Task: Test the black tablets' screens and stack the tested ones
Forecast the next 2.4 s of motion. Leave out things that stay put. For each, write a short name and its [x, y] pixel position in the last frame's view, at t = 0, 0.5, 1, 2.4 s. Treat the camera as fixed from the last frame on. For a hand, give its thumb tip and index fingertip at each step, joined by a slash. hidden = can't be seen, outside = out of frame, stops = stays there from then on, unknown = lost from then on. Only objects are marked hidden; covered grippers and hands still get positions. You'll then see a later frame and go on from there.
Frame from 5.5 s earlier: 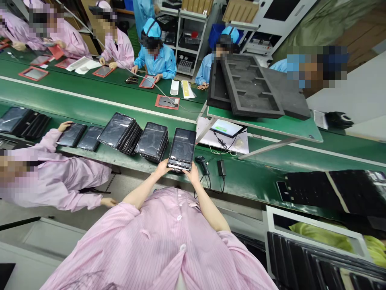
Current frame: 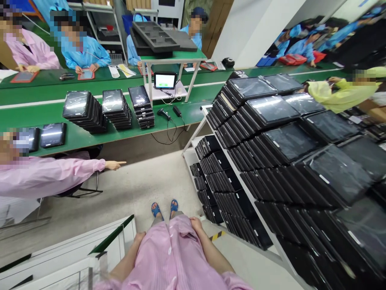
right hand: [188, 217]/[189, 218] [193, 189]/[194, 187] [201, 169]/[205, 166] [201, 173]/[201, 169]

